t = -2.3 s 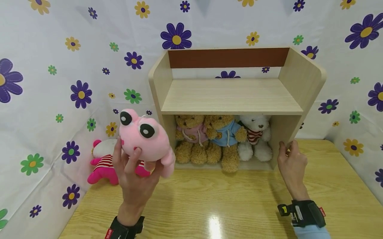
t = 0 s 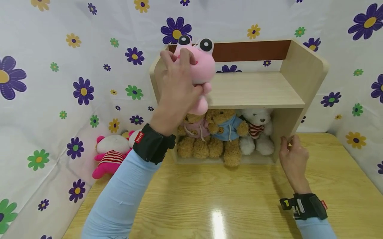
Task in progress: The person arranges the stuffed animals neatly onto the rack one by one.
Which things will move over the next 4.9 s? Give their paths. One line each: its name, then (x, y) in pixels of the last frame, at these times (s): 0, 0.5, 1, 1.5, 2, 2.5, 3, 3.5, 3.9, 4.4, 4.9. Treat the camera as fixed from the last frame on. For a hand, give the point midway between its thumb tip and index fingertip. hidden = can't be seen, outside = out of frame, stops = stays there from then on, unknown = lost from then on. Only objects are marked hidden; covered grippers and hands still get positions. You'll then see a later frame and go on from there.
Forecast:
pink hippo plush: (197, 72) (196, 64) (193, 60) (192, 58) (192, 60) (194, 59) (194, 57) (186, 56) (187, 52) stops
left hand: (192, 76) (190, 66) (192, 67) (195, 82) (195, 86) (191, 85) (199, 82) (198, 82) (194, 76) (195, 84) (197, 82)

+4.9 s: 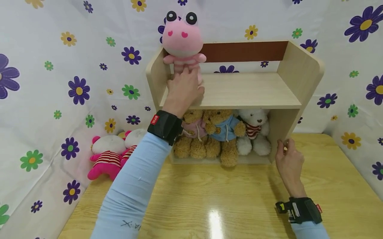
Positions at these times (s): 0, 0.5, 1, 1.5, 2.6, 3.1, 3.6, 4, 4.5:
pink and white panda plush with yellow glasses: (132, 145) (132, 145) (132, 145) (136, 148) (140, 160) (136, 170) (133, 167) (134, 166) (136, 165)
left hand: (194, 82) (183, 109) (133, 154) (138, 156) (138, 169) (118, 176) (136, 165) stops

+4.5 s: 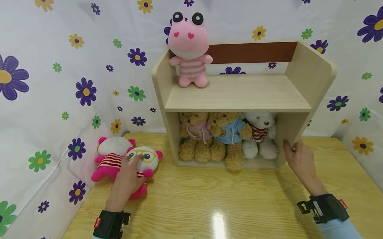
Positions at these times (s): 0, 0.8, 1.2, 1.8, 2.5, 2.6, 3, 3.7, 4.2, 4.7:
pink and white panda plush with yellow glasses: (141, 168) (141, 168) (141, 168) (141, 168) (137, 165) (137, 164) (136, 154) (142, 144) (161, 138) (190, 127)
left hand: (142, 165) (143, 164) (143, 164) (141, 163) (137, 161) (137, 159) (137, 152) (140, 149) (156, 147) (180, 138)

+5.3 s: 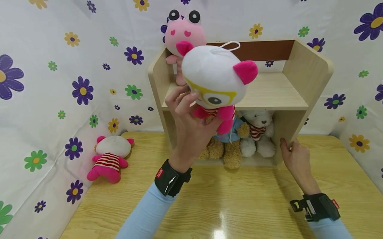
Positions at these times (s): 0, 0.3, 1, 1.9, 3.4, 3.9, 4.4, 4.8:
pink and white panda plush with yellow glasses: (217, 90) (225, 73) (235, 60) (231, 53) (228, 50) stops
left hand: (204, 104) (215, 82) (228, 63) (226, 72) (228, 78) (229, 80) (235, 94) (229, 132)

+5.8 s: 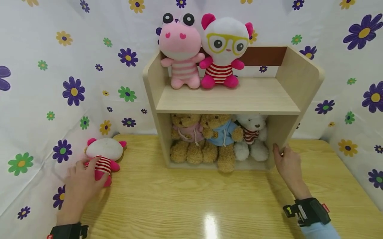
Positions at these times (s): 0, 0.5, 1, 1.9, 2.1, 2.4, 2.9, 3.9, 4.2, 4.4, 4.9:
pink and white panda plush with yellow glasses: (102, 160) (106, 161) (126, 162) (130, 161) (129, 161) (120, 162) (124, 162) (123, 164) (127, 167) (131, 171) (155, 183)
left hand: (104, 164) (110, 170) (126, 169) (118, 163) (115, 161) (117, 160) (123, 148) (125, 152) (129, 157) (133, 160) (156, 174)

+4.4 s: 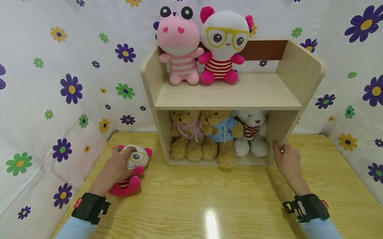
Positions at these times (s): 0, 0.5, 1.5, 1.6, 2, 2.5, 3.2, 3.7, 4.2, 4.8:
pink and white panda plush with yellow glasses: (131, 169) (156, 180) (243, 150) (249, 144) (267, 114) (280, 76) (283, 65) (282, 60) (278, 53) (276, 52)
left hand: (133, 158) (156, 171) (227, 158) (233, 153) (247, 122) (266, 82) (270, 65) (267, 56) (275, 53) (272, 83)

